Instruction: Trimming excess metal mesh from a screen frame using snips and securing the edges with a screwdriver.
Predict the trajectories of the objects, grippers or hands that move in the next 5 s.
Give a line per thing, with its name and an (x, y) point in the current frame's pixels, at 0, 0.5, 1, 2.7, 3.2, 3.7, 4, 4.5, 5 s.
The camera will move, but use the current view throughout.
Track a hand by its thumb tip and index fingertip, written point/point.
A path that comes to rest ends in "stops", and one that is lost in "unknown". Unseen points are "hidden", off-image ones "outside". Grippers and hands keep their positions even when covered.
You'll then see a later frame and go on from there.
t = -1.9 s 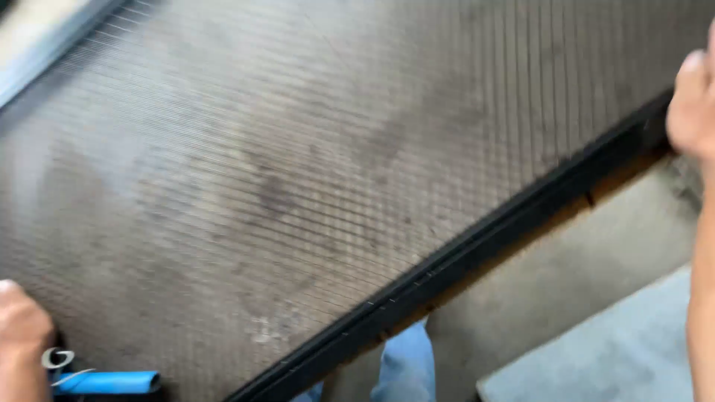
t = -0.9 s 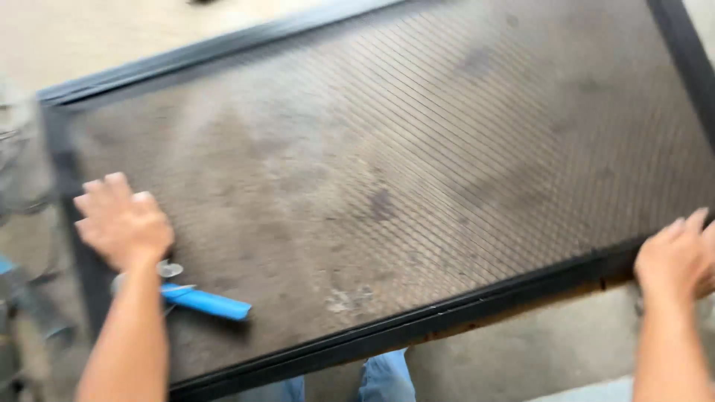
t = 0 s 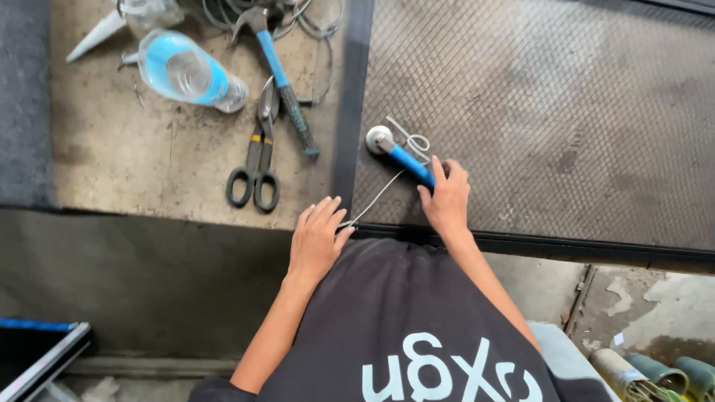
blue-handled spline roller: (404, 159) (425, 175) (442, 173) (481, 176) stops
screwdriver: hidden hidden hidden outside outside outside outside (434, 222) (395, 244)
left hand: (351, 228)/(343, 209) (334, 216)/(330, 213) (332, 223)/(320, 213) (332, 195)/(318, 167) unknown
right hand: (422, 190)/(436, 159) (434, 207)/(445, 169) (448, 199)/(470, 163) (602, 99)/(606, 72) outside outside outside (421, 249)/(444, 216) (398, 267)/(396, 241)

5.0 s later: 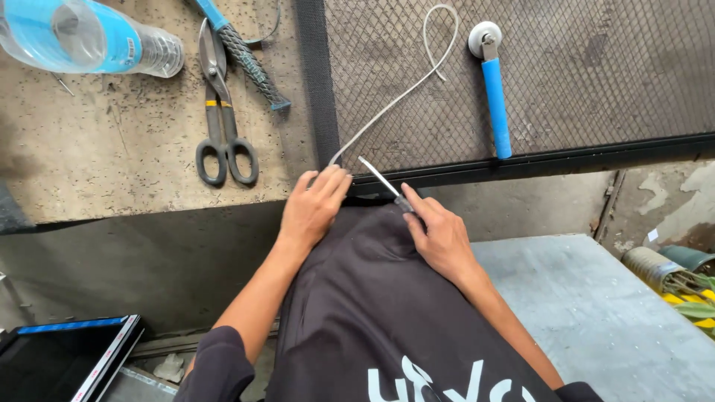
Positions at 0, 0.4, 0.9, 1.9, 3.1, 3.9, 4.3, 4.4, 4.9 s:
length of gray spline cord: (398, 98) (369, 102) (365, 107) (366, 108) (362, 110) stops
screwdriver: (397, 197) (381, 208) (368, 200) (359, 197) (363, 197) (345, 181) (362, 186) (360, 188) (364, 180)
left hand: (343, 194)/(349, 177) (339, 183)/(336, 183) (336, 184)/(334, 184) (333, 182)/(331, 185) (342, 199)/(339, 180) stops
right hand: (410, 215)/(403, 186) (391, 218)/(392, 204) (390, 217)/(381, 207) (381, 212)/(374, 206) (379, 205)/(380, 197) (360, 195)/(365, 203) (379, 195)/(380, 186) (375, 194)/(377, 188) (375, 178)/(375, 180)

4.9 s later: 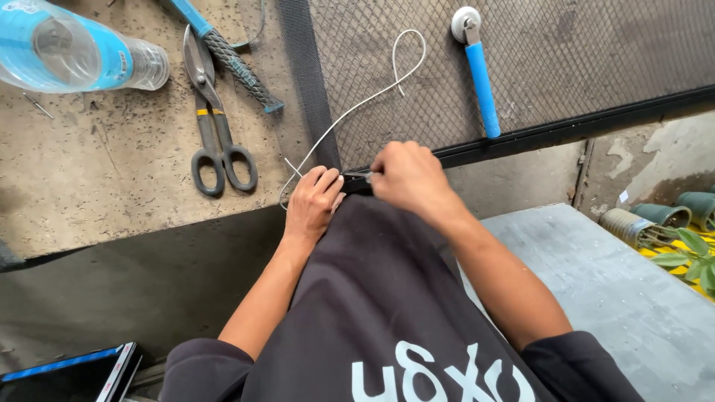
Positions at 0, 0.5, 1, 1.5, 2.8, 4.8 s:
black-framed mesh screen: (525, 33) (525, 33) outside outside stops
length of gray spline cord: (352, 108) (356, 109) (258, 27) (258, 27) (258, 27) hidden
screwdriver: (369, 175) (369, 181) (443, 188) (388, 123) (141, 188) (141, 188)
black-handled tin snips: (211, 116) (211, 116) (211, 116) (211, 116) (225, 163) (430, 263)
left hand: (344, 191)/(340, 179) (344, 193)/(342, 178) (352, 126)/(348, 89) (385, 164)/(354, 118) (255, 218)/(210, 205) unknown
right hand: (379, 172)/(378, 173) (383, 189)/(385, 189) (456, 199)/(456, 187) (403, 178)/(403, 137) (366, 222)/(349, 206) (429, 317)/(411, 258)

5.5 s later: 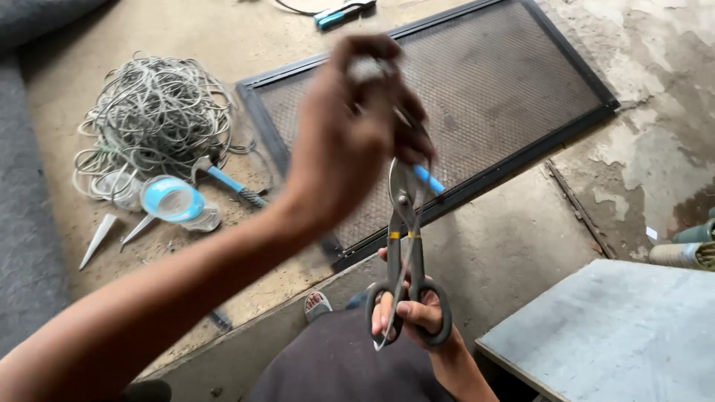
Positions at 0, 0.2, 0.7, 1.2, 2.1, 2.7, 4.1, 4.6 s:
length of gray spline cord: (419, 218) (428, 125) (348, 149) (367, 200) (310, 171) (374, 142) (383, 178) (383, 178)
black-handled tin snips: (404, 248) (419, 232) (438, 216) (394, 194) (393, 201) (458, 111) (391, 286) (378, 286)
strip of excess mesh: (283, 185) (283, 185) (283, 185) (283, 185) (283, 185) (283, 185) (296, 218) (299, 224)
left hand: (396, 83)/(398, 70) outside (276, 18)/(285, 4) (322, 165)/(337, 155) (260, 79)/(259, 81) (252, 57)/(262, 55) (328, 255)/(291, 272) (334, 251)/(296, 259)
right hand: (396, 306)/(381, 250) (412, 297)/(391, 243) (416, 255)/(424, 238) (381, 248)/(403, 230) (372, 251)/(411, 239) (440, 181)/(451, 163) (397, 304)/(387, 322) (383, 304)/(374, 326)

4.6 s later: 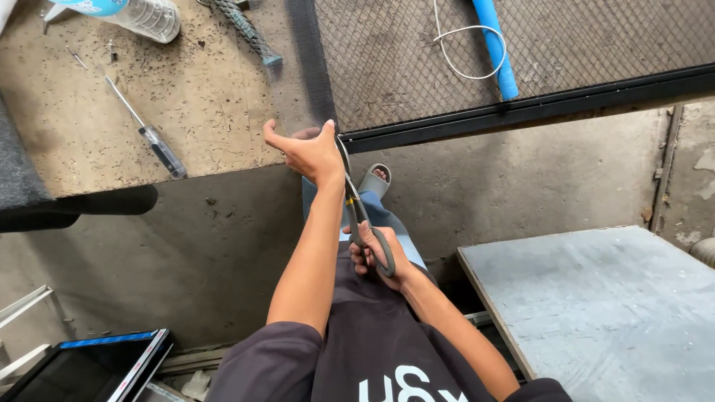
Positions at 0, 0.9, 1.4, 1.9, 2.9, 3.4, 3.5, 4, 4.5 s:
black-handled tin snips: (355, 205) (352, 202) (352, 198) (350, 192) (345, 180) (343, 166) (342, 162) (334, 146) (327, 126)
strip of excess mesh: (299, 67) (299, 76) (302, 72) (301, 69) (298, 58) (298, 54) (298, 52) (290, 45) (283, 31)
left hand: (329, 126)/(275, 120) (319, 128)/(313, 129) (313, 129)/(312, 127) (314, 128)/(313, 127) (295, 86)/(294, 93) (294, 83)/(293, 93) stops
right hand: (362, 216)/(346, 232) (357, 212)/(342, 228) (357, 210)/(343, 226) (355, 204)/(341, 219) (341, 194)/(339, 212) (339, 183)/(338, 202) (337, 179)/(337, 198) (328, 165)/(327, 183) (321, 144)/(324, 167)

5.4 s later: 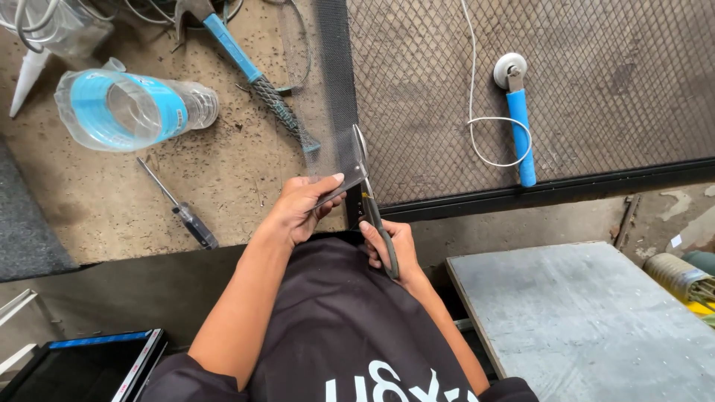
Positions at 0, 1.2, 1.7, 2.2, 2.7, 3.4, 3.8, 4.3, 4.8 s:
black-handled tin snips: (369, 200) (364, 154) (361, 131) (356, 111) (352, 87) (348, 48) (345, 27) outside outside
strip of excess mesh: (330, 112) (322, 93) (320, 85) (318, 73) (315, 61) (315, 54) (314, 52) (316, 43) (317, 40)
left hand: (343, 177)/(339, 186) (344, 170)/(339, 182) (342, 168)/(336, 181) (346, 164)/(337, 182) (348, 164)/(339, 181) (342, 164)/(337, 181) (347, 167)/(336, 184) stops
right hand: (359, 219)/(367, 242) (354, 178)/(363, 201) (351, 156)/(363, 180) (345, 140)/(359, 164) (339, 118)/(351, 140) (330, 83)/(343, 107) (329, 62)/(347, 85) (326, 29)/(350, 54) outside/(341, 22)

